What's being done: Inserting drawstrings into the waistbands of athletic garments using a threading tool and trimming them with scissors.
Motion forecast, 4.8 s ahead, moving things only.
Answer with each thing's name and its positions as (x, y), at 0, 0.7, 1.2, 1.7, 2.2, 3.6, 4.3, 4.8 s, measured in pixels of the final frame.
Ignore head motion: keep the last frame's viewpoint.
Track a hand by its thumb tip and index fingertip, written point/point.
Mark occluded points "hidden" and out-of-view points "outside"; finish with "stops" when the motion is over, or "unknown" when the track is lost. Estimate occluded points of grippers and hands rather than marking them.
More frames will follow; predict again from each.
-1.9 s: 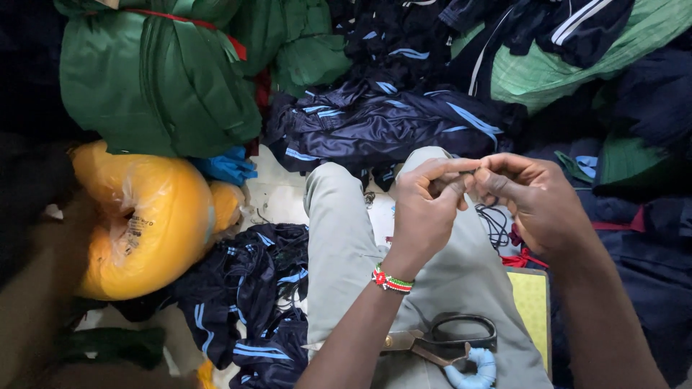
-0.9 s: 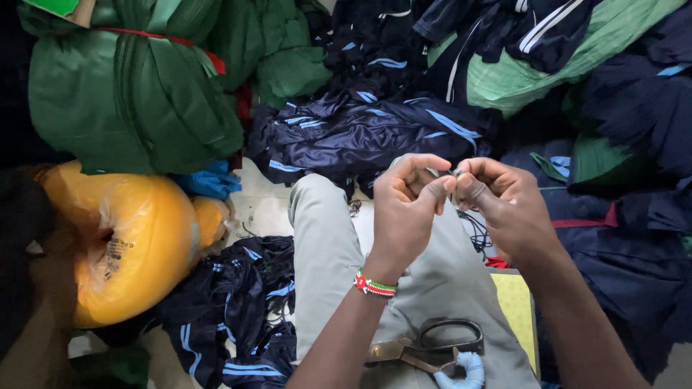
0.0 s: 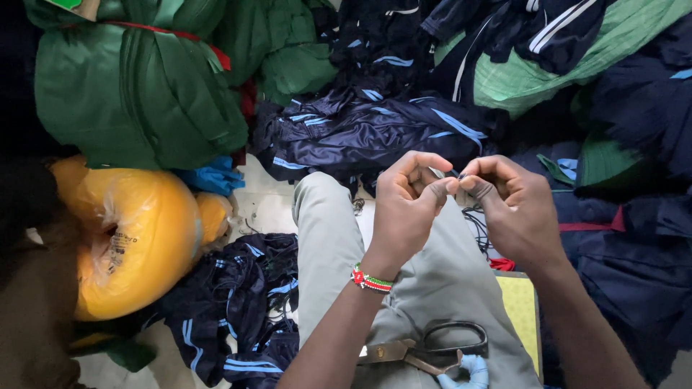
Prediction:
thin metal threading tool: (435, 179) (422, 181) (429, 184) (428, 184) (426, 183) (426, 188) (417, 193) (429, 183)
left hand: (454, 179)/(450, 168) (447, 174)/(442, 169) (452, 174)/(448, 170) (454, 175)/(449, 170) (452, 175)/(447, 169) (447, 189)/(442, 180) (434, 194)/(430, 185) (441, 190)/(449, 183)
right hand: (462, 184)/(459, 183) (463, 178)/(455, 174) (473, 173)/(463, 171) (467, 172)/(457, 169) (465, 172)/(454, 170) (462, 184)/(457, 176) (451, 193)/(443, 186) (491, 162)/(494, 163)

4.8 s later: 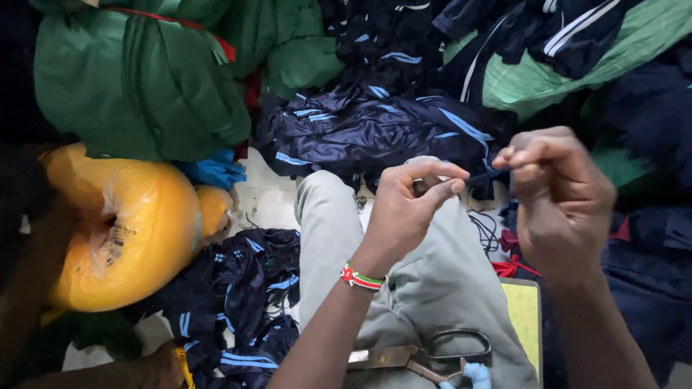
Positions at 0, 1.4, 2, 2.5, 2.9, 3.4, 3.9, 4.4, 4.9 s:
thin metal threading tool: (443, 182) (464, 141) (416, 113) (424, 133) (466, 120) (462, 128) (458, 135) (418, 140) (528, 111)
dark drawstring cord: (486, 227) (461, 174) (475, 203) (492, 236) (511, 274) (503, 268) (510, 273) (503, 282) hidden
navy shorts with light blue stripes: hidden (344, 105) (406, 163) (416, 250) (414, 247) (399, 225) (379, 218) (406, 258) (454, 272)
left hand: (455, 189)/(464, 183) (342, 96)/(341, 93) (392, 126)/(366, 107) (404, 222)/(412, 200) (392, 244)/(391, 208) (319, 230)/(340, 206) (307, 192)/(292, 193) (367, 219)/(385, 195) (392, 278)/(432, 260)
right hand: (512, 163)/(515, 164) (496, 135)/(486, 157) (414, 170)/(444, 161) (418, 214)/(454, 201) (467, 194)/(485, 181) (501, 177)/(526, 157) (456, 207)/(478, 185) (434, 215)/(456, 194) (516, 195)/(535, 179)

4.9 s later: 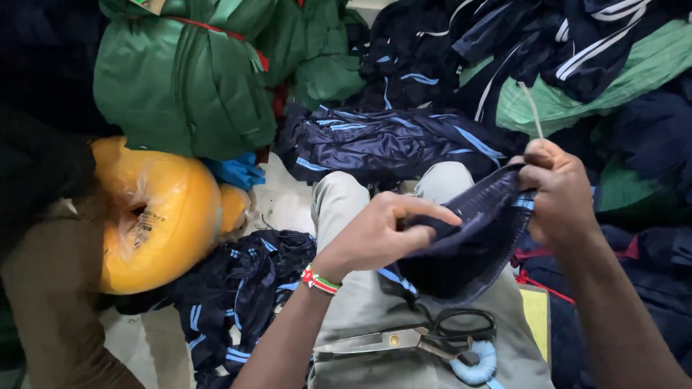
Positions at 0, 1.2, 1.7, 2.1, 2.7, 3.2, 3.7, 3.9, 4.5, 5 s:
navy shorts with light blue stripes: (467, 240) (433, 243) (427, 230) (433, 226) (441, 217) (436, 215) (440, 199) (440, 208) (436, 203) (434, 224)
left hand: (417, 236)/(452, 223) (424, 220)/(425, 195) (385, 217)/(407, 198) (418, 209)/(429, 197) (430, 202)/(432, 198) (443, 193)/(445, 192) (425, 184)/(424, 176) (431, 180)/(430, 172) (377, 198)/(396, 179) (437, 203)/(433, 180)
right hand: (520, 182)/(537, 168) (444, 208)/(437, 206) (453, 200)/(453, 197) (435, 192)/(438, 176) (465, 181)/(474, 191) (452, 182)/(460, 191) (509, 198)/(520, 206) (469, 187)/(481, 192) (497, 172)/(493, 175) (425, 200)/(425, 182)

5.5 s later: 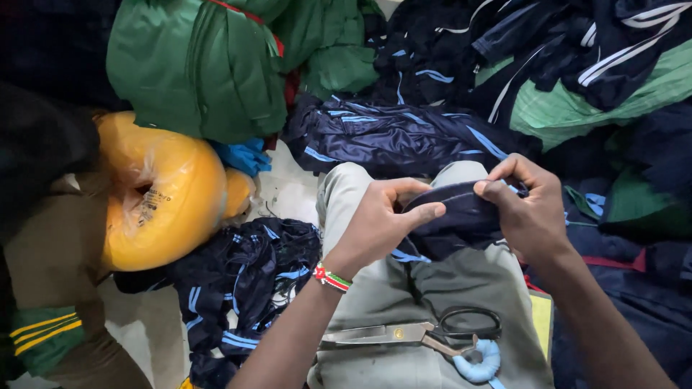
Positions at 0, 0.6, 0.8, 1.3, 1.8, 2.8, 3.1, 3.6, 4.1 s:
navy shorts with light blue stripes: (452, 219) (447, 218) (444, 211) (452, 204) (453, 224) (444, 233) (442, 229) (440, 233) (432, 226)
left hand: (436, 216)/(441, 203) (448, 184)/(430, 197) (442, 177)/(419, 204) (423, 172)/(412, 192) (429, 195)/(432, 196) (424, 213)/(422, 216) (420, 203)/(421, 208) (429, 207)/(432, 203) (392, 219)/(416, 196)
right hand: (479, 186)/(484, 187) (510, 171)/(435, 173) (483, 180)/(459, 197) (521, 176)/(531, 163) (471, 181)/(467, 193) (451, 212)/(446, 203) (470, 212)/(456, 196) (453, 202)/(456, 195) (441, 194)/(446, 192)

